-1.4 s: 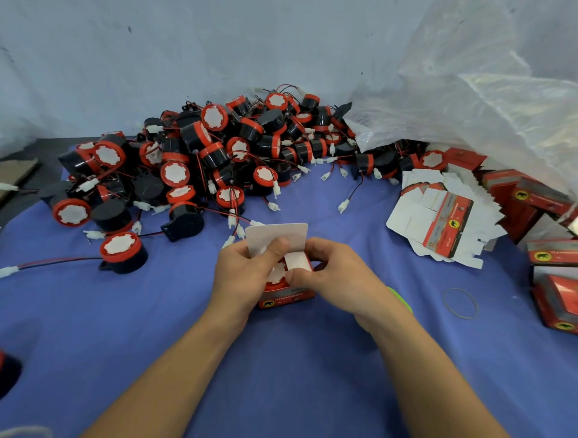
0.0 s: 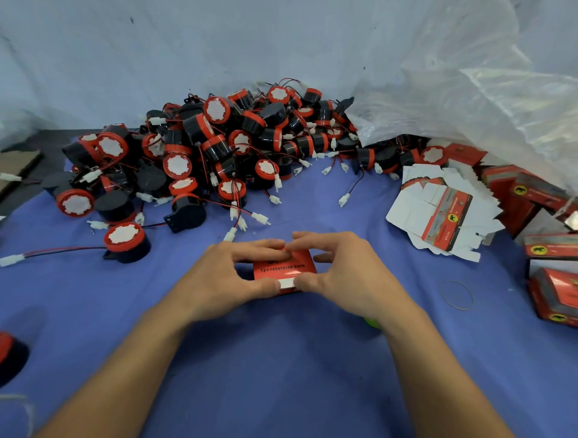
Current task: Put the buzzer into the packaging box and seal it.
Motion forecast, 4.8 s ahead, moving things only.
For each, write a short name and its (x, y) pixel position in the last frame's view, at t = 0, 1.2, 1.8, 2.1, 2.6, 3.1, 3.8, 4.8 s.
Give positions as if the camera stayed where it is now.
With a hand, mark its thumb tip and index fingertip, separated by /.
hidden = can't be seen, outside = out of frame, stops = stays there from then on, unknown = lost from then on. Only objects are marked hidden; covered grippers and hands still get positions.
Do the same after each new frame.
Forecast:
red packaging box: (284, 270) (290, 271) (297, 267) (293, 269) (290, 267) (292, 259) (294, 249) outside
left hand: (280, 287)/(291, 252) (281, 285)/(294, 249) (292, 274)/(299, 236) (277, 257)/(290, 241) (285, 256)/(289, 235) (291, 283)/(284, 233) (286, 241)/(296, 227) (551, 245)/(570, 215)
right hand: (295, 281)/(285, 244) (302, 269)/(288, 244) (310, 252)/(296, 239) (308, 254)/(297, 241) (302, 258)/(296, 245) (298, 278)/(301, 231) (302, 245)/(304, 233) outside

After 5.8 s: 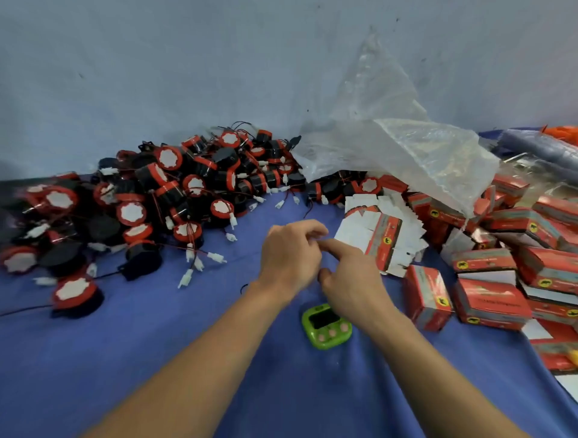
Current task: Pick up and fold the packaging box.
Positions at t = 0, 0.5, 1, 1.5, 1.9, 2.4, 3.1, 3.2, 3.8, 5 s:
red and black buzzer with wire: (142, 259) (141, 252) (199, 265) (222, 269) (219, 274) (218, 274) (222, 273) (223, 272) (222, 272) hidden
red packaging box with white flaps: (379, 239) (379, 239) (379, 239) (329, 236) (299, 250) (336, 234) (397, 237) (397, 237) (389, 224) (198, 286)
stack of flat box blanks: (387, 240) (387, 240) (387, 240) (387, 240) (387, 240) (387, 240) (331, 241) (330, 239) (333, 249) (333, 249)
left hand: (306, 240)/(325, 231) (148, 250)/(132, 231) (214, 271)/(206, 250) (228, 269)/(220, 249) (225, 277)/(220, 254) (220, 281)/(222, 256) (228, 288)/(229, 258) (226, 288)/(227, 257) (226, 288)/(229, 257) (164, 271)/(181, 258)
right hand: (325, 271)/(307, 242) (187, 267)/(182, 243) (267, 252)/(267, 220) (312, 264)/(311, 247) (275, 272)/(266, 257) (298, 242)/(278, 222) (303, 270)/(299, 232) (295, 258)/(295, 219) (376, 246)/(399, 225) (245, 285)/(233, 270)

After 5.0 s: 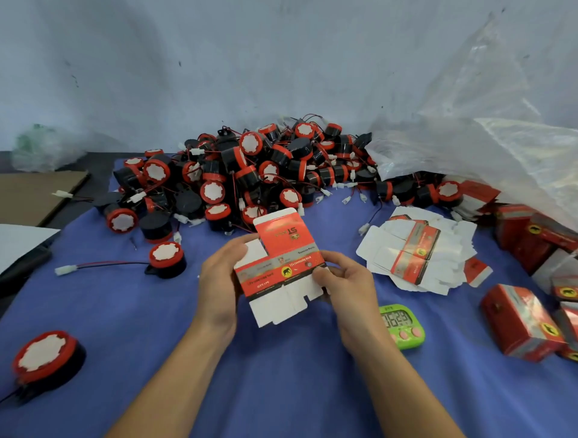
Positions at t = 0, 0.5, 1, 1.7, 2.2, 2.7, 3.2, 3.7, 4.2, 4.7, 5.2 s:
red packaging box with white flaps: (279, 266) (302, 248) (306, 255) (294, 268) (278, 286) (288, 266) (283, 276) (282, 282) (292, 284) (292, 289) (290, 296)
left hand: (247, 247)/(262, 237) (301, 288)/(294, 234) (311, 296)/(297, 230) (289, 272)/(289, 226) (277, 270)/(262, 287) (276, 247)/(282, 226) (277, 260)/(275, 248) (265, 263)/(269, 254) (288, 270)/(280, 234) (268, 276)/(292, 255) (287, 291)/(300, 279)
right hand: (316, 273)/(307, 257) (299, 285)/(286, 279) (309, 293)/(289, 247) (321, 272)/(311, 241) (286, 305)/(301, 220) (297, 272)/(304, 227) (298, 299)/(286, 251) (305, 272)/(298, 252) (300, 274)/(288, 254) (298, 280)/(286, 262) (297, 291)/(288, 265)

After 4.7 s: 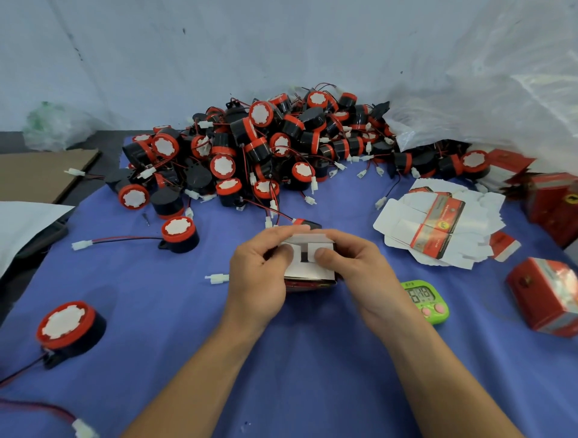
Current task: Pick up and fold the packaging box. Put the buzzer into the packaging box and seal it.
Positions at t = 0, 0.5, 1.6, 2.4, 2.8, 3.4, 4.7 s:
red and black buzzer with wire: (307, 225) (307, 225) (307, 225) (307, 225) (307, 225) (374, 202) (296, 261)
red packaging box with white flaps: (308, 262) (306, 268) (297, 266) (309, 252) (312, 262) (297, 263) (293, 272)
left hand: (282, 249)/(306, 228) (302, 264)/(315, 252) (304, 276)/(304, 206) (297, 274)/(292, 215) (286, 253)/(293, 229) (271, 240)/(279, 249) (277, 241)/(292, 253)
right hand: (313, 254)/(300, 235) (312, 265)/(303, 238) (302, 287)/(283, 246) (316, 272)/(313, 246) (316, 301)/(305, 298) (379, 212)/(370, 210) (309, 278)/(291, 233)

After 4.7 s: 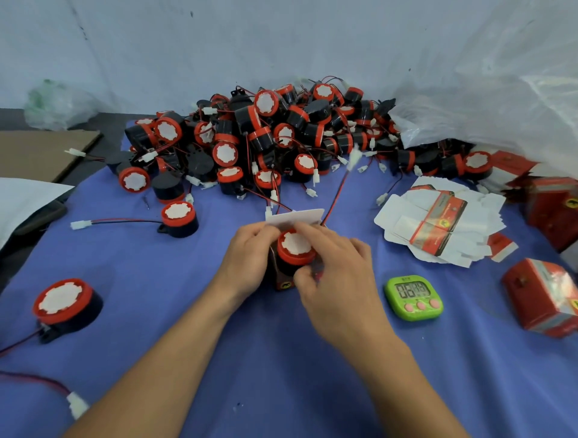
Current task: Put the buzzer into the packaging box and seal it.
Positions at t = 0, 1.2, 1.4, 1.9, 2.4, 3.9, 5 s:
red and black buzzer with wire: (294, 250) (293, 260) (291, 265) (288, 263) (292, 264) hidden hidden
red packaging box with white flaps: (291, 262) (302, 259) (299, 264) (293, 262) (299, 265) (308, 231) (309, 247)
left hand: (277, 230)/(291, 243) (286, 241)/(301, 239) (289, 257)/(303, 229) (279, 257)/(304, 229) (288, 236)/(302, 213) (312, 248)/(318, 253) (320, 264)/(324, 276)
right hand: (306, 267)/(291, 222) (326, 226)/(332, 199) (332, 229)/(332, 214) (304, 249)/(308, 271) (336, 227)/(337, 213) (329, 257)/(325, 262) (324, 267)/(321, 268)

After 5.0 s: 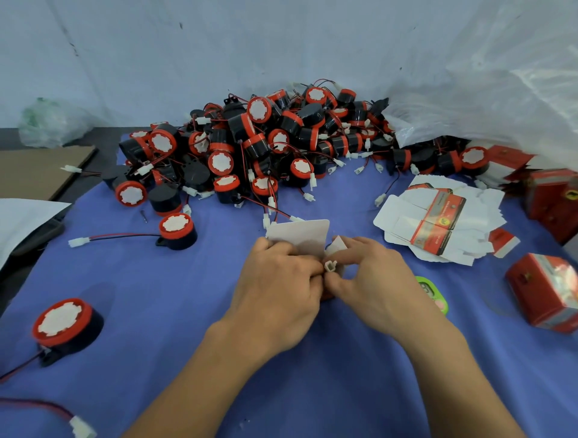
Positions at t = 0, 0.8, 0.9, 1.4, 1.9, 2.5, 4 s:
red packaging box with white flaps: (309, 253) (314, 269) (313, 264) (307, 259) (301, 271) (301, 272) (303, 281)
left hand: (321, 270)/(325, 282) (309, 259)/(321, 250) (312, 257)/(318, 256) (304, 262)/(317, 259) (281, 232)/(281, 225) (288, 263)/(302, 243) (298, 294)/(308, 274)
right hand: (325, 273)/(322, 274) (357, 243)/(353, 207) (345, 246)/(331, 225) (320, 256)/(309, 246) (310, 268)/(308, 251) (315, 275)/(295, 252) (321, 307)/(299, 271)

